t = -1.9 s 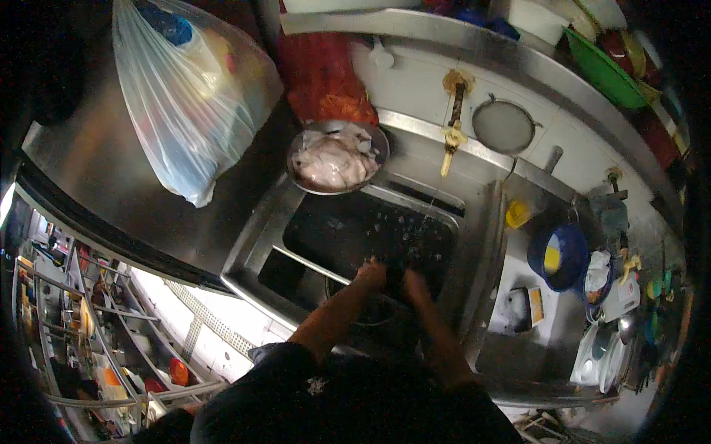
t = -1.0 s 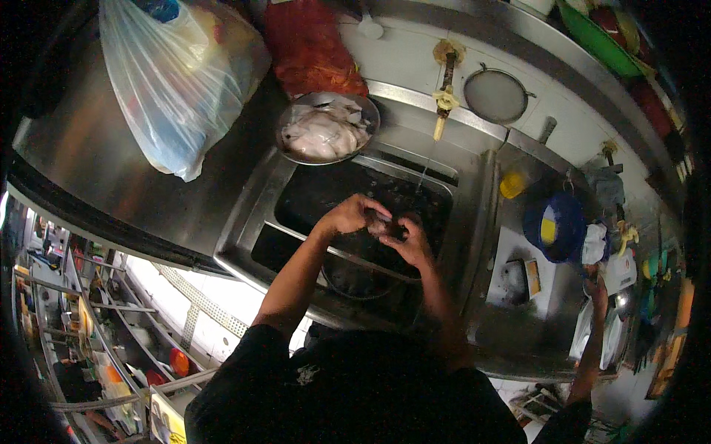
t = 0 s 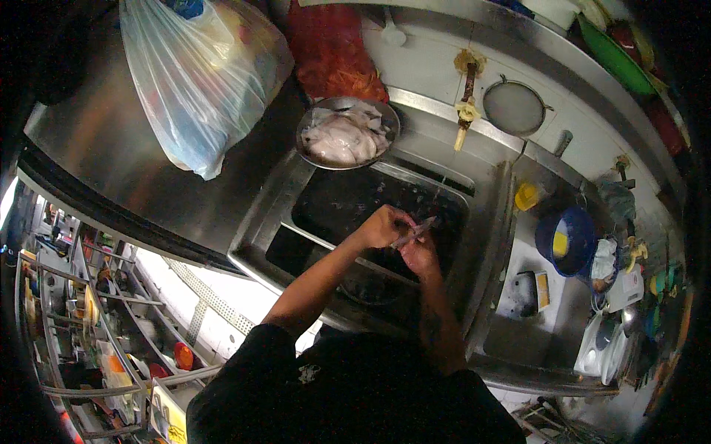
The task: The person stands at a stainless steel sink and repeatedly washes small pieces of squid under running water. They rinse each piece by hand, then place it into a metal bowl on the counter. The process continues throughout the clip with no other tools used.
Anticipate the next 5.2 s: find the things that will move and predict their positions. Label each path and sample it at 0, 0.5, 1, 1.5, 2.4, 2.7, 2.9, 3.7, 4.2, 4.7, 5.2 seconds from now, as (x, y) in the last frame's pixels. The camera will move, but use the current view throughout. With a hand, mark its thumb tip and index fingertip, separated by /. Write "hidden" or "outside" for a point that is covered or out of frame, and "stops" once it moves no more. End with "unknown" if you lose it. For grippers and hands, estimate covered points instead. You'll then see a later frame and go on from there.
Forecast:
small pale squid piece: (412, 233) (399, 239) (398, 244) (350, 214) (407, 244) (401, 251) (415, 230) (399, 247) (408, 257) (412, 241) (405, 254)
left hand: (409, 234)/(413, 229) (383, 239)/(386, 234) (381, 244)/(382, 241) (357, 219)/(357, 222) (411, 241)/(413, 235) (403, 246)/(409, 244) (408, 242)/(417, 237) (394, 241)/(399, 246) (402, 262)/(409, 265) (413, 235)/(418, 237) (407, 248)/(412, 247)
right hand: (405, 237)/(404, 223) (390, 246)/(393, 236) (389, 255)/(391, 252) (376, 292)/(374, 283) (411, 235)/(412, 237) (419, 224)/(432, 224) (407, 234)/(422, 231) (405, 241)/(404, 237) (410, 238)/(409, 235) (418, 231)/(422, 225) (405, 238)/(408, 232)

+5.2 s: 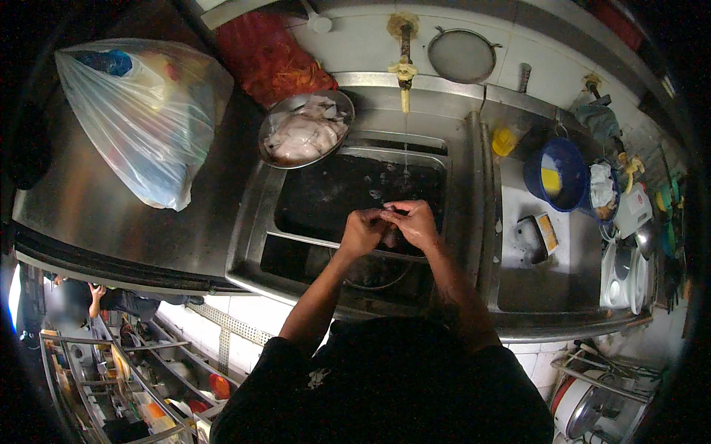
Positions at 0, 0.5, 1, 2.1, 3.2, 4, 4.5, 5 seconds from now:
small pale squid piece: (389, 230) (382, 225) (381, 225) (354, 203) hidden hidden hidden hidden
small pale squid piece: hidden hidden hidden hidden hidden (400, 198) (395, 209) (384, 211)
left hand: (388, 223)/(393, 221) (376, 217)/(385, 212) (376, 223)/(385, 213) (335, 210)/(336, 209) (371, 224)/(360, 217) (396, 197)/(399, 197) (392, 206)/(394, 203) (376, 208)/(381, 205)
right hand: (385, 214)/(387, 207) (380, 217)/(385, 210) (382, 216)/(382, 211) (419, 202)/(417, 199) (411, 225)/(415, 212) (406, 200)/(402, 200) (395, 196)/(397, 199) (403, 191)/(403, 193)

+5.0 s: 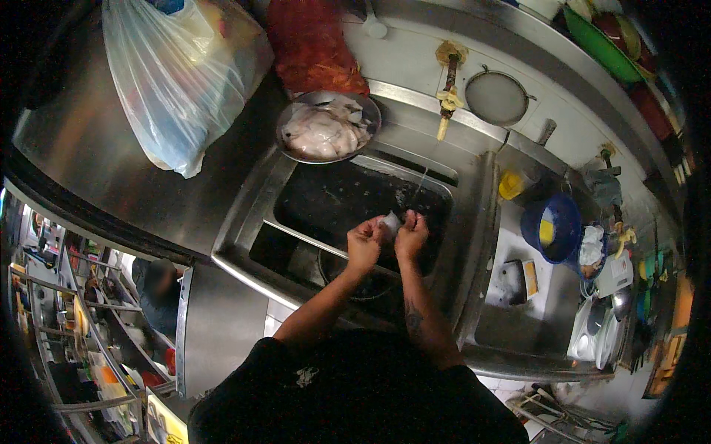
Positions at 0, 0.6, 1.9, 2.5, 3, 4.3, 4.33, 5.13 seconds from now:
small pale squid piece: (388, 226) (352, 230) (396, 230) (389, 225) (388, 226) (377, 239) (377, 239) (350, 209)
left hand: (382, 222)/(387, 220) (354, 227)/(354, 222) (397, 214)/(400, 225) (392, 230)/(393, 217) (388, 232)/(389, 226) (377, 234)/(378, 235) (376, 235)/(378, 235) (334, 203)/(336, 204)
right hand: (410, 211)/(408, 213) (368, 264)/(365, 256) (393, 230)/(402, 218) (394, 221)/(395, 218) (389, 225)/(392, 222) (384, 236)/(383, 231) (384, 236)/(383, 232) (420, 227)/(421, 223)

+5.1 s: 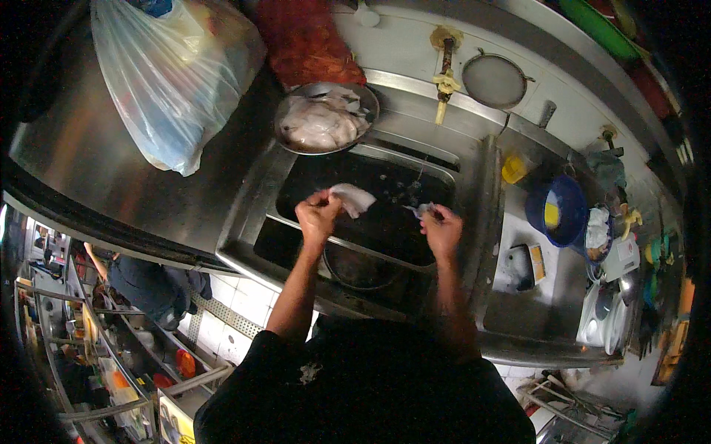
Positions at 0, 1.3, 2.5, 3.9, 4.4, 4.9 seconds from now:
small pale squid piece: (352, 199) (385, 199) (369, 199) hidden (432, 148) (374, 111)
left hand: (336, 193)/(338, 195) (376, 194)/(379, 197) (353, 195)/(357, 193) (380, 221)/(375, 214) (432, 142)/(432, 144) (375, 117)/(383, 110)
right hand: (424, 214)/(425, 210) (396, 206)/(399, 196) (412, 213)/(416, 206) (395, 234)/(400, 221) (431, 156)/(431, 156) (406, 220)/(411, 215)

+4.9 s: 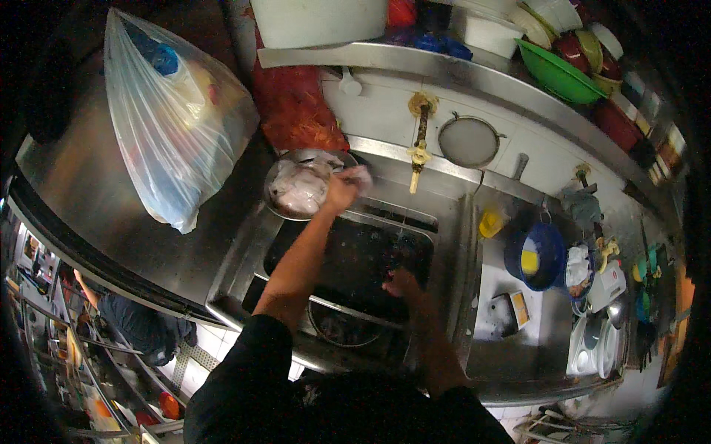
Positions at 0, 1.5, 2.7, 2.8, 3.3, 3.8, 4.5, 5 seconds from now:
left hand: (358, 183)/(366, 176) (374, 283)/(369, 277) (380, 287)/(382, 283) (379, 279)/(378, 274) (372, 280)/(373, 281) (354, 278)/(349, 276) (380, 276)/(380, 276) (368, 270)/(370, 267)
right hand: (388, 279)/(393, 274) (380, 278)/(376, 278) (382, 288)/(385, 274) (381, 287)/(382, 278) (376, 288)/(381, 286) (377, 300)/(380, 292) (379, 281)/(385, 278) (369, 280)/(377, 268)

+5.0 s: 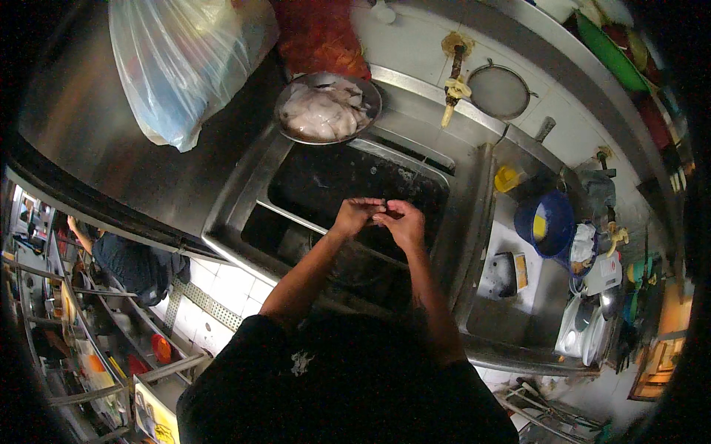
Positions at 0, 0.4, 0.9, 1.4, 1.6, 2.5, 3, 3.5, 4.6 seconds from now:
small pale squid piece: (382, 213) (382, 220) (384, 221) (377, 221) (376, 221) (377, 223) (373, 216) (336, 191) hidden
left hand: (380, 205)/(382, 202) (379, 212)/(386, 209) (381, 215)/(384, 211) (377, 220)/(377, 216) (377, 216)/(376, 210) (375, 220)/(374, 213) (368, 215)/(366, 210) (325, 182)/(328, 178) (374, 236)/(371, 218)
right hand: (380, 215)/(389, 204) (387, 214)/(388, 208) (390, 217)/(390, 212) (383, 217)/(383, 212) (382, 214)/(383, 210) (384, 218)/(385, 208) (388, 218)/(392, 206) (386, 254)/(381, 246) (385, 241)/(387, 233)

